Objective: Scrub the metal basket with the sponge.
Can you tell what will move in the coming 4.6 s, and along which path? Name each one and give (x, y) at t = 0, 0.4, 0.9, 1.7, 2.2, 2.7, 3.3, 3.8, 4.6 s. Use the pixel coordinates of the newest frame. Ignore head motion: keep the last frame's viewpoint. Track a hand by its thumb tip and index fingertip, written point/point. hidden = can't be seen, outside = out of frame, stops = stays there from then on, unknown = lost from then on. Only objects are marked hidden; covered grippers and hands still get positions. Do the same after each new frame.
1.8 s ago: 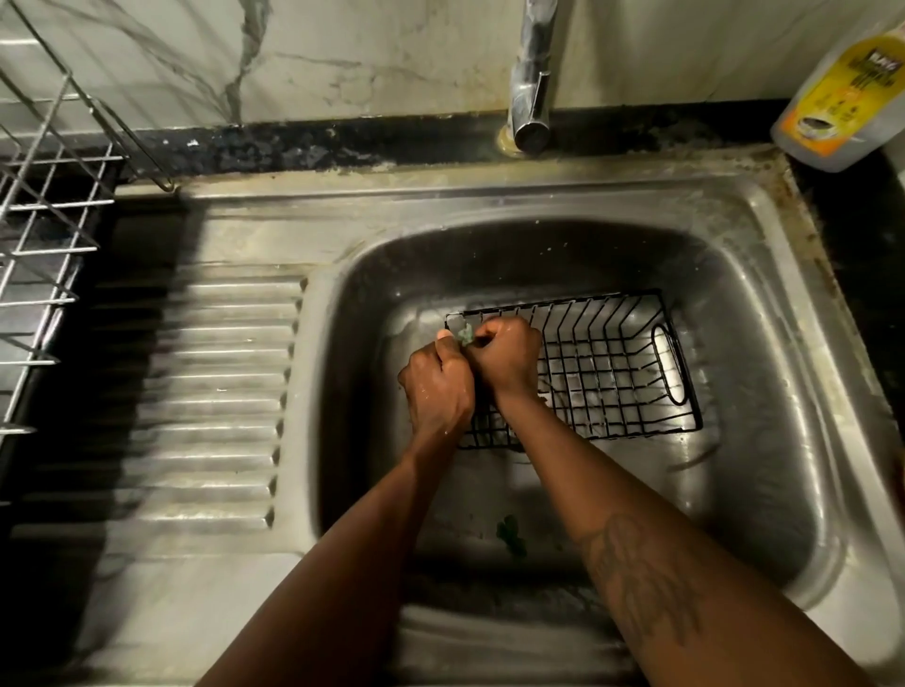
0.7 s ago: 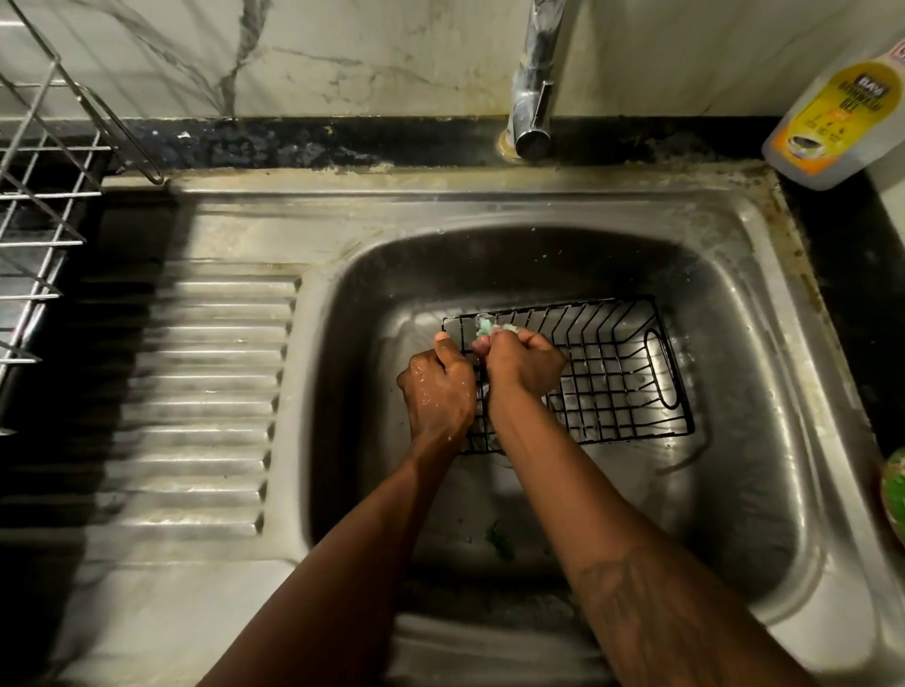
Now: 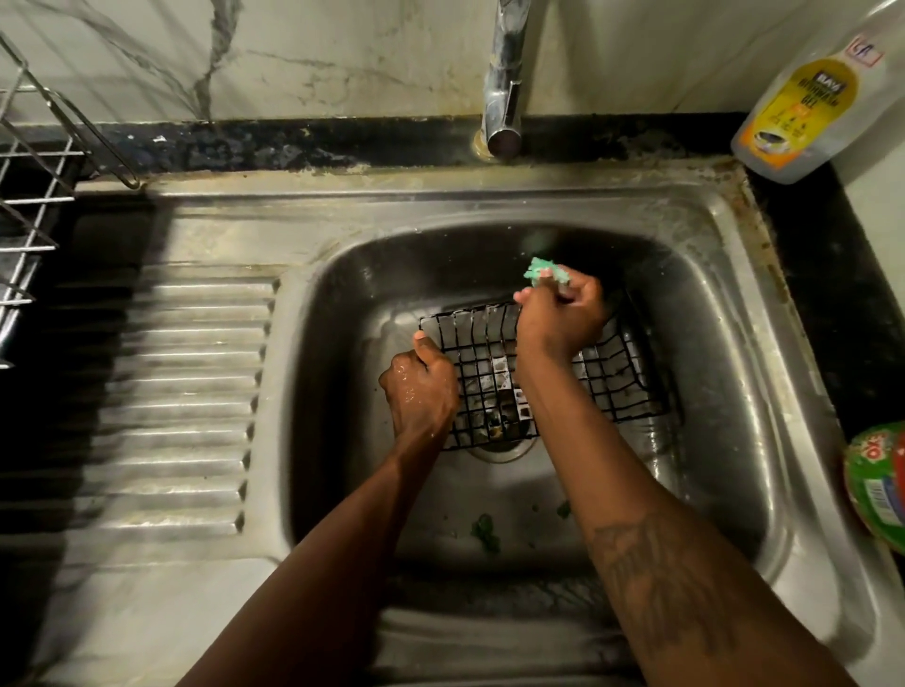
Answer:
black wire basket: (544, 368) (543, 367) (543, 365) (542, 367) (544, 367) (546, 371) (547, 371) (509, 369) (523, 404)
small green sponge: (544, 272) (512, 319) (520, 328) (548, 297) (578, 321) (580, 317) (612, 286) (543, 286) (472, 300)
left hand: (417, 332)/(446, 378) (416, 331)/(442, 363) (416, 330)/(446, 373) (418, 328)/(448, 375) (421, 329)/(451, 379) (424, 334)/(445, 371) (422, 335)/(446, 379) (455, 322)/(444, 295) (468, 324)/(454, 347)
right hand: (545, 285)/(559, 274) (497, 332)/(506, 322) (516, 331)/(523, 330) (540, 310)/(556, 302) (568, 333)/(579, 323) (577, 332)/(581, 322) (614, 301)/(624, 288) (543, 303)/(543, 271) (484, 303)/(484, 291)

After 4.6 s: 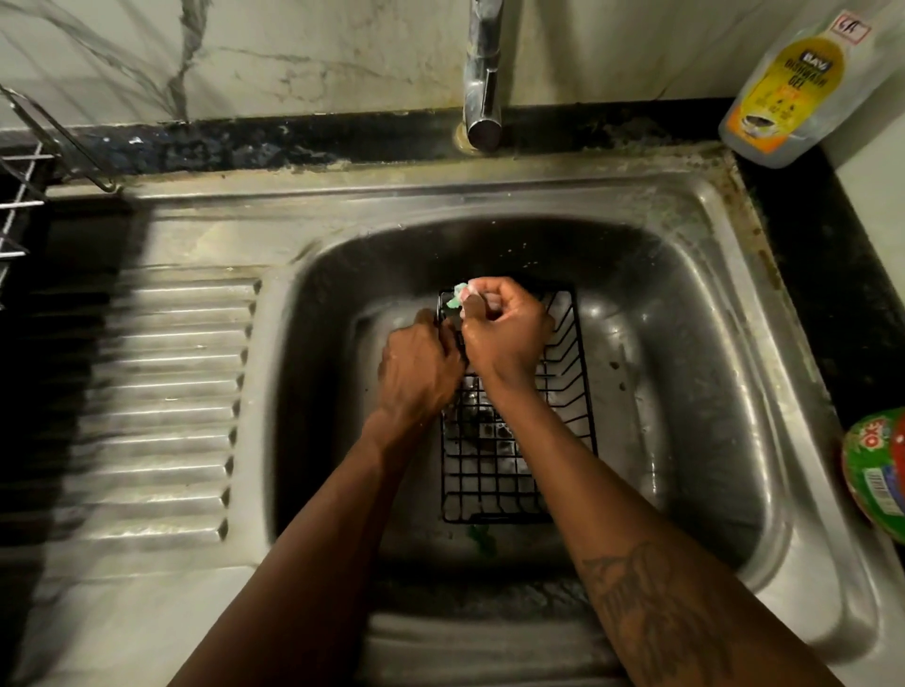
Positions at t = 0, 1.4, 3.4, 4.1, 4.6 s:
black wire basket: (515, 401) (528, 392) stops
small green sponge: (460, 297) (459, 294) (511, 292) (452, 303) (499, 301)
left hand: (456, 322)/(444, 345) (453, 346)/(454, 363) (457, 350)/(453, 358) (448, 346)/(461, 361) (454, 352)/(446, 358)
right hand: (473, 300)/(472, 287) (464, 299)/(461, 285) (505, 306)/(513, 298) (441, 308)/(448, 307) (497, 310)/(501, 297)

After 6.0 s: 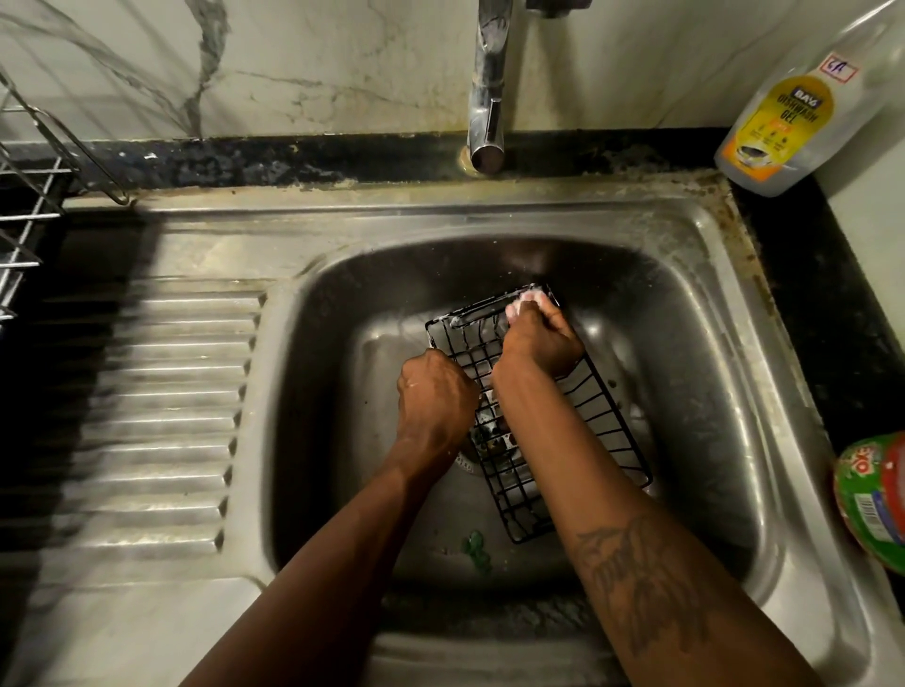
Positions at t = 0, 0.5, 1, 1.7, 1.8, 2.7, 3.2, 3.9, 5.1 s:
black wire basket: (534, 407) (547, 388) (534, 382) (532, 380) (530, 379) (519, 374) (509, 367) (511, 365) (525, 370)
small green sponge: (525, 299) (473, 336) (469, 292) (430, 314) (432, 313) (427, 320) (532, 299) (492, 303) (516, 316)
left hand: (430, 379)/(460, 401) (456, 331)/(445, 324) (435, 348)/(440, 368) (426, 353)/(427, 359) (425, 352)/(427, 355) (417, 336)/(417, 347) (410, 343)/(406, 349) (410, 351)/(408, 345) (418, 330)/(423, 333)
right hand: (519, 306)/(529, 300) (463, 329)/(466, 325) (479, 295)/(479, 288) (418, 328)/(421, 329) (424, 328)/(423, 334) (442, 329)/(434, 326) (539, 313)/(535, 285) (493, 321)/(494, 293) (499, 329)/(499, 325)

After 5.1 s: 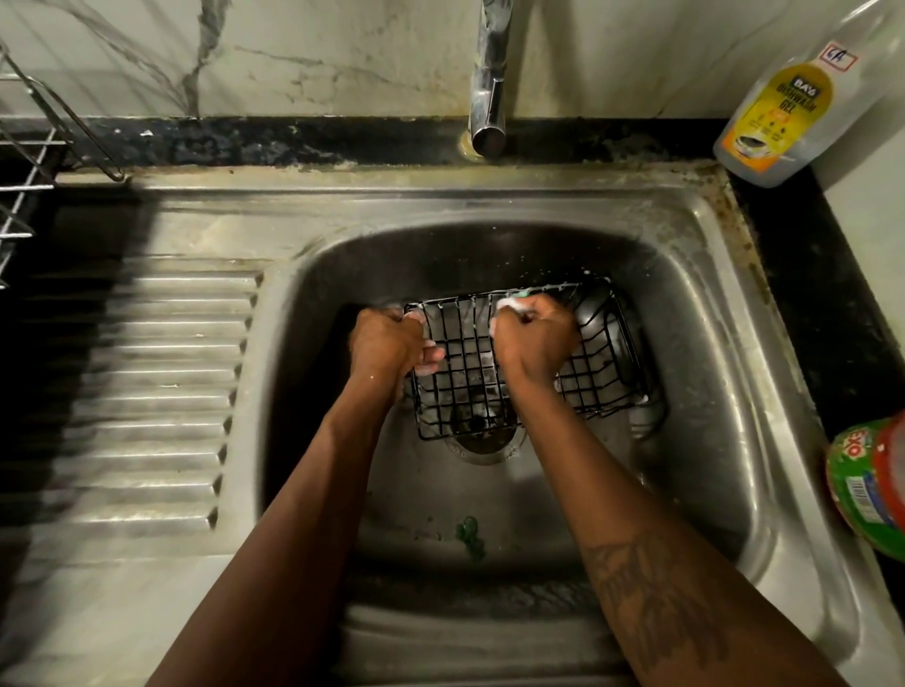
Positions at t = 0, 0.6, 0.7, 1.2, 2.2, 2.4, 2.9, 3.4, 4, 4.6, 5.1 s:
black wire basket: (522, 357) (527, 356) (526, 357) (531, 358) (523, 353) (520, 354) (515, 356) (477, 373) (478, 376) (491, 376) (480, 395)
small green sponge: (513, 303) (445, 312) (441, 316) (449, 308) (492, 287) (496, 292) (497, 311) (461, 324) (485, 321) (527, 282) (467, 302)
left hand: (416, 316)/(420, 319) (423, 310)/(425, 322) (426, 305)/(426, 323) (430, 307)/(433, 328) (419, 311)/(422, 321) (416, 309)/(419, 322) (423, 310)/(423, 279) (445, 318)/(452, 330) (428, 329)/(441, 340) (437, 335)/(445, 347) (455, 317)/(439, 322)
right hand: (497, 316)/(497, 311) (446, 316)/(449, 314) (436, 320)/(437, 316) (436, 323)/(447, 308) (492, 301)/(511, 293) (491, 305)/(516, 293) (478, 325)/(486, 331) (457, 326)/(459, 334) (473, 334)/(484, 328) (517, 298)/(529, 284) (473, 313)/(468, 295)

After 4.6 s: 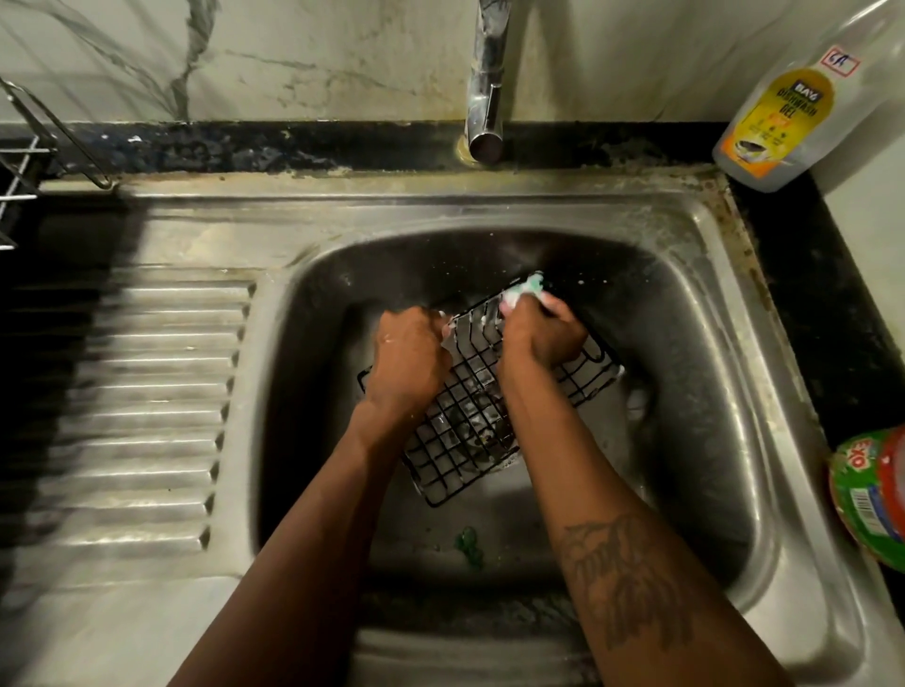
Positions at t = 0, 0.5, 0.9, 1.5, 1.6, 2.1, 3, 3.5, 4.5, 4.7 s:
black wire basket: (489, 385) (478, 405) (488, 411) (504, 396) (506, 396) (508, 403) (523, 404) stops
small green sponge: (525, 289) (463, 309) (456, 316) (435, 302) (446, 296) (432, 298) (464, 334) (460, 317) (506, 301) (497, 304)
left hand: (433, 343)/(442, 356) (452, 326)/(435, 331) (452, 344)/(429, 361) (426, 335)/(419, 350) (424, 340)/(424, 352) (425, 335)/(422, 357) (437, 341)/(437, 351) (444, 337)/(438, 344) stops
right hand: (515, 305)/(526, 290) (469, 320)/(465, 302) (462, 326)/(456, 314) (447, 308)/(432, 304) (470, 307)/(464, 285) (444, 300)/(432, 289) (461, 340)/(467, 334) (444, 333)/(459, 314) (507, 308)/(511, 295) (506, 318)/(506, 301)

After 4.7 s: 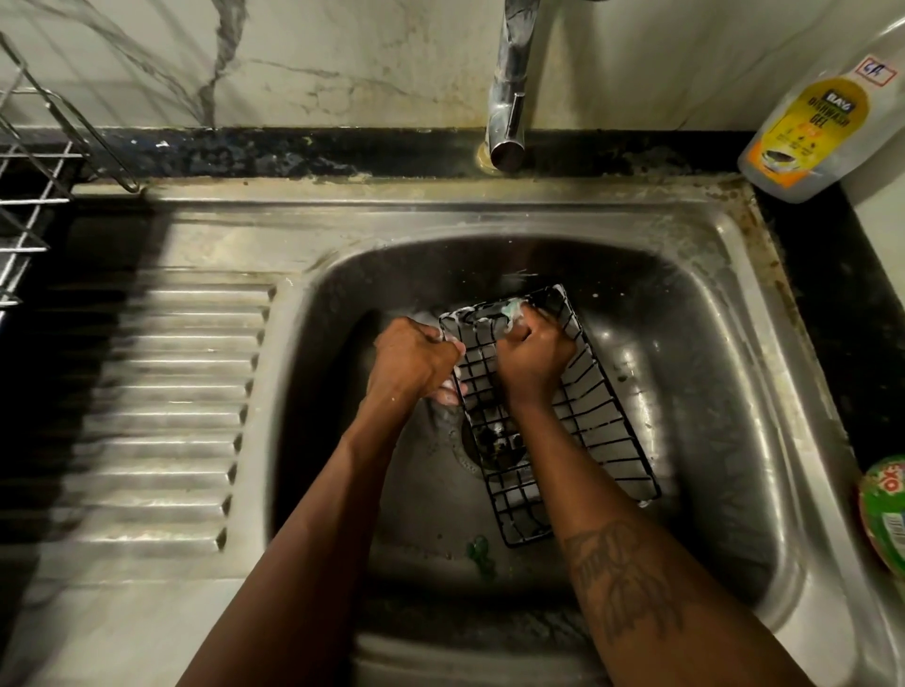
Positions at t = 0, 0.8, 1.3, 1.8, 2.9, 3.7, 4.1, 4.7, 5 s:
small green sponge: (513, 310) (526, 312) (495, 337) (475, 341) (519, 309) (527, 301) (535, 326) (514, 293) (500, 299)
right hand: (522, 325)/(523, 308) (532, 324)/(528, 314) (492, 348)/(505, 335) (462, 347)/(465, 343) (525, 320)/(527, 310) (528, 305)/(537, 303) (528, 331)/(539, 327) (522, 308)/(517, 289) (505, 309)/(502, 282)

